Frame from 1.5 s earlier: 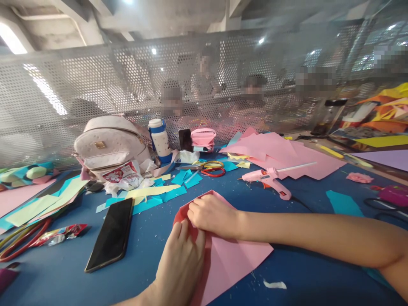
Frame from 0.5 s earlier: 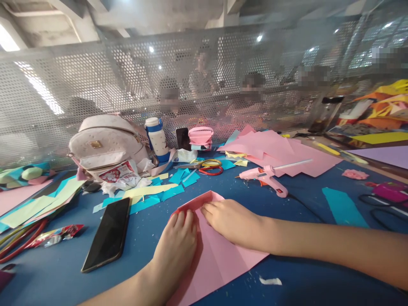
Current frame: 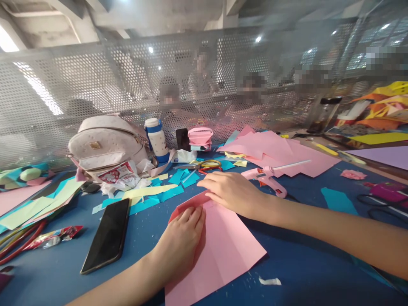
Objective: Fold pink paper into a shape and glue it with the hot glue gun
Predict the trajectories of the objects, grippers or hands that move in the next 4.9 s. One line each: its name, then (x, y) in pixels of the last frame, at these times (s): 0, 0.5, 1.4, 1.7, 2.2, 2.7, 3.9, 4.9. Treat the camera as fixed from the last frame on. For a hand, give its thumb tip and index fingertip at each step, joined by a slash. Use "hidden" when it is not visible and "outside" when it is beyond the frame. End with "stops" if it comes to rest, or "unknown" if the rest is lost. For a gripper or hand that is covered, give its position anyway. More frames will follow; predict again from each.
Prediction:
creased pink paper sheet: (214, 245) (214, 247) (215, 244) (216, 247) (216, 250) (215, 249) (203, 251) (203, 254)
right hand: (209, 193)/(203, 192) (200, 196)/(195, 202) (213, 203)/(217, 210) (212, 206)/(215, 214) (212, 209)/(210, 215) (210, 208)/(209, 213) (210, 217)/(202, 212) (212, 226)/(204, 219)

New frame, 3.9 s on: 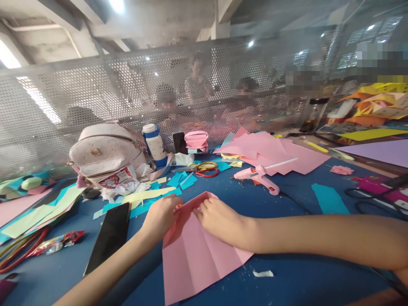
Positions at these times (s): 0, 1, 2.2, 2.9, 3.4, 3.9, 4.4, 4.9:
creased pink paper sheet: (201, 248) (201, 251) (208, 242) (209, 241) (208, 241) (207, 241) (208, 241) (208, 237)
pink hot glue gun: (256, 175) (256, 175) (256, 175) (258, 174) (240, 187) (213, 205) (202, 199) (194, 198)
left hand: (176, 207)/(181, 210) (173, 222)/(189, 212) (181, 205)/(188, 204) (180, 213)/(194, 191) (186, 204)/(183, 210) (184, 203)/(179, 210) (189, 204)/(179, 210) (185, 204)/(176, 209)
right hand: (207, 215)/(200, 212) (209, 224)/(202, 218) unknown

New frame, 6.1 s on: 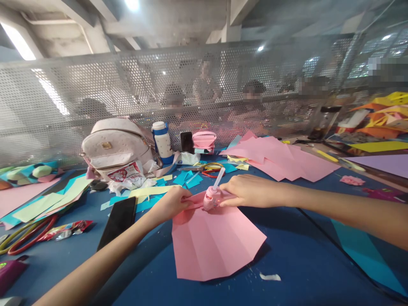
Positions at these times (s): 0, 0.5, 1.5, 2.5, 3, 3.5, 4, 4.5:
pink hot glue gun: (212, 197) (216, 196) (200, 199) (204, 196) (219, 194) (223, 203) (221, 198) (222, 199)
right hand: (219, 204)/(232, 201) (223, 201)/(239, 198) (204, 207)/(221, 202) (210, 205)/(222, 202) (226, 201)/(243, 198) (233, 206)/(244, 205) (228, 203)/(241, 203) (230, 203)/(241, 204)

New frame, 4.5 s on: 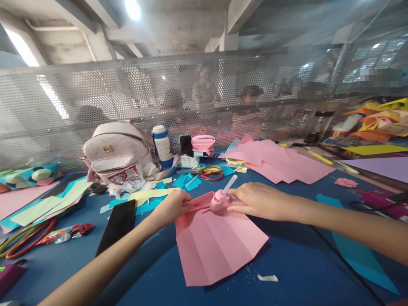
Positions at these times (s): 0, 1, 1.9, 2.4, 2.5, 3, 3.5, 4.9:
creased pink paper sheet: (215, 238) (215, 237) (215, 240) (215, 242) (215, 243) (212, 250) (217, 248) (219, 245)
pink hot glue gun: (220, 201) hidden (262, 176) stops
small white scrap strip: (268, 278) (268, 278) (268, 278) (268, 278) (270, 285) (236, 259) (209, 237) (209, 237)
left hand: (191, 206)/(183, 209) (193, 206)/(186, 210) (192, 205)/(196, 204) (191, 202)/(196, 197) (191, 203)/(196, 198) (189, 208)/(197, 207) (187, 207)/(200, 200) (186, 204)/(188, 211)

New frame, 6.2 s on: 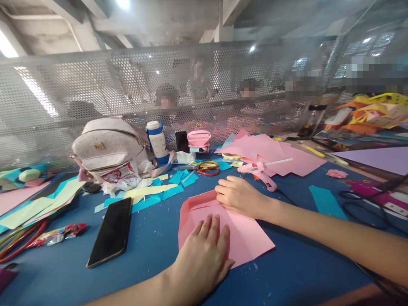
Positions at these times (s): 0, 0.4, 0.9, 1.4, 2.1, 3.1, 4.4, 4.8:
left hand: (233, 262)/(227, 226) (233, 261)/(229, 226) (233, 261)/(228, 225) (233, 259)/(226, 223) (233, 258)/(217, 215) (232, 258)/(215, 216) (231, 255)/(218, 216) (230, 253)/(217, 216)
right hand: (223, 198)/(226, 202) (223, 197)/(228, 204) (222, 196)/(226, 203) (222, 196)/(226, 203) (218, 199)/(224, 206) (195, 199)/(196, 201) (224, 195)/(225, 203) (223, 198)/(226, 205)

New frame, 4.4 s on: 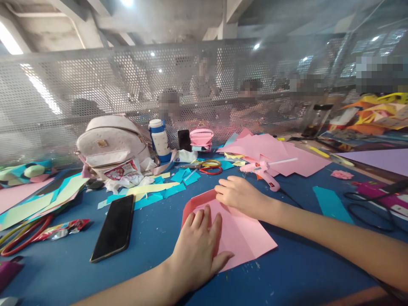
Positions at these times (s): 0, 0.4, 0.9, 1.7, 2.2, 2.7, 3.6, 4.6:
creased pink paper sheet: (228, 229) (228, 230) (228, 230) (228, 230) (227, 232) (229, 238) (228, 238) (228, 230)
left hand: (233, 254)/(220, 215) (232, 252)/(220, 215) (231, 251)/(220, 215) (231, 250)/(220, 215) (227, 247)/(216, 213) (211, 243)/(222, 228) stops
right hand: (227, 195)/(228, 202) (226, 197)/(228, 204) (224, 196)/(228, 204) (226, 197)/(229, 203) (220, 206)/(220, 210) (209, 217)/(206, 210) (213, 213)/(214, 213) (228, 207)/(230, 209)

